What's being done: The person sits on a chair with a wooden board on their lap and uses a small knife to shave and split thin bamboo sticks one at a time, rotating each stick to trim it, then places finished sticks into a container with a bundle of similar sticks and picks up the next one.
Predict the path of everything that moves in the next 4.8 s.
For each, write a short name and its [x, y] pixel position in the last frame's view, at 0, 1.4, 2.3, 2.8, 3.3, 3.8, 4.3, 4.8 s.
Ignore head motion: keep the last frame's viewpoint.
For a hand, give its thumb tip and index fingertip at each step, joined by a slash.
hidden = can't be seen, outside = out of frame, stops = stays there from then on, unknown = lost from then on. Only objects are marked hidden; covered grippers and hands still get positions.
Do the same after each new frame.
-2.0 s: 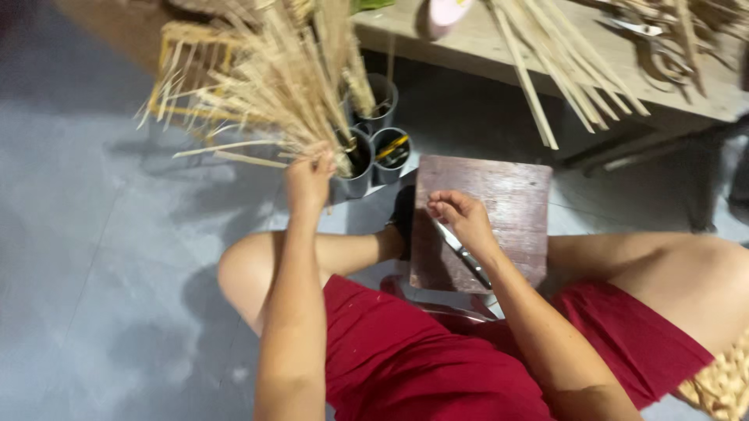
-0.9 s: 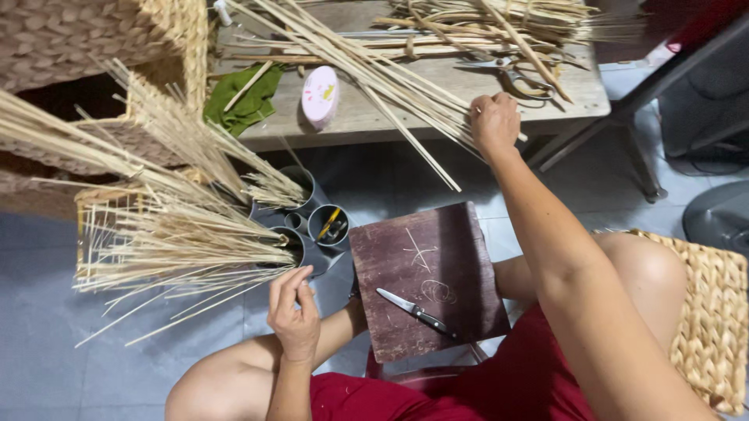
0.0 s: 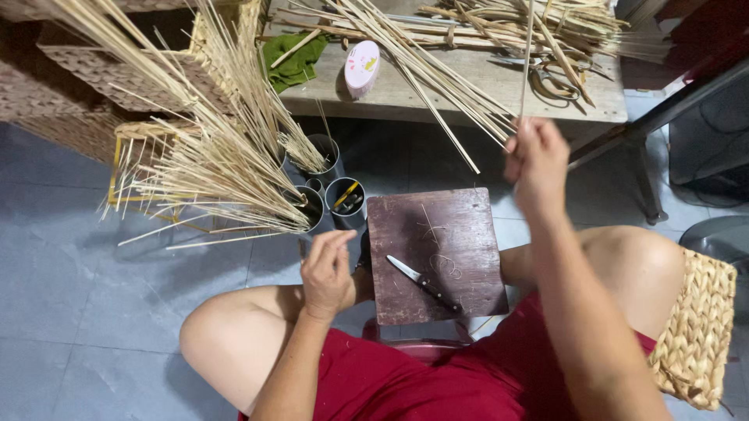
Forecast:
thin bamboo stick: [528, 56] [270, 369] [300, 309] [291, 315] [287, 319] [291, 318] [287, 321] [272, 328]
thin bamboo stick: hidden hidden hidden hidden hidden hidden [459, 78] [473, 72]
left hand: [344, 243]/[352, 231] [346, 330]/[356, 312] [311, 307]/[317, 291] [316, 310]/[322, 293] stops
right hand: [521, 127]/[513, 129] [418, 284]/[426, 268] [526, 120]/[521, 128] [529, 118]/[521, 123] [533, 115]/[524, 118] [513, 120]/[510, 131] [524, 117]/[515, 129] [534, 119]/[526, 130]

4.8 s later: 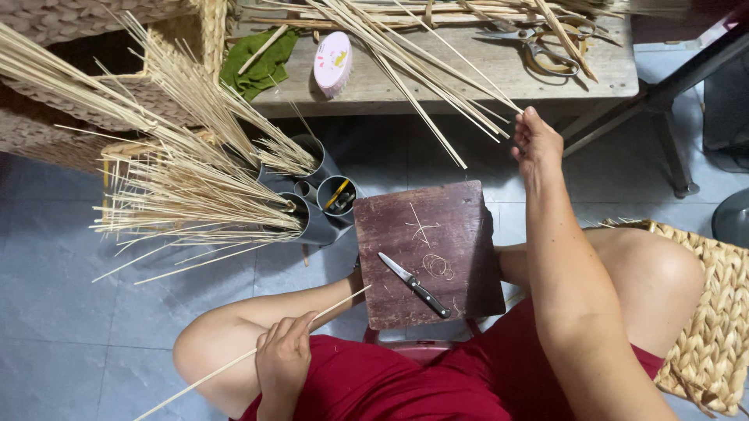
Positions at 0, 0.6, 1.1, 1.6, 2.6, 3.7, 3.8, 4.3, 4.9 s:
small black-handled knife: [413, 283] [413, 283] [413, 283] [413, 283] [412, 285] [426, 393] outside outside outside
thin bamboo stick: [253, 352] [404, 262] [439, 37] outside outside hidden hidden hidden hidden
thin bamboo stick: [456, 53] outside outside [377, 71] outside [280, 406] outside outside outside
left hand: [306, 328]/[312, 311] [498, 355]/[501, 340] [510, 150]/[528, 153] [458, 99]/[445, 58] outside [322, 383]/[329, 371] [337, 395]/[341, 380] [355, 420]/[357, 406] outside
right hand: [528, 101]/[520, 113] outside outside [609, 102]/[597, 114] [417, 294]/[421, 277] [437, 393]/[415, 329] [417, 413]/[391, 349] outside/[399, 379] outside/[397, 409]

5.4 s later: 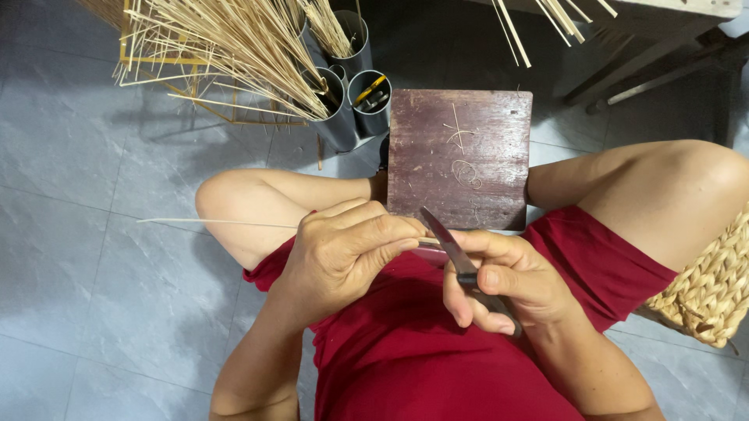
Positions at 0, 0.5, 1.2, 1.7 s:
thin bamboo stick: [293, 227] [283, 234] [287, 244] [319, 247]

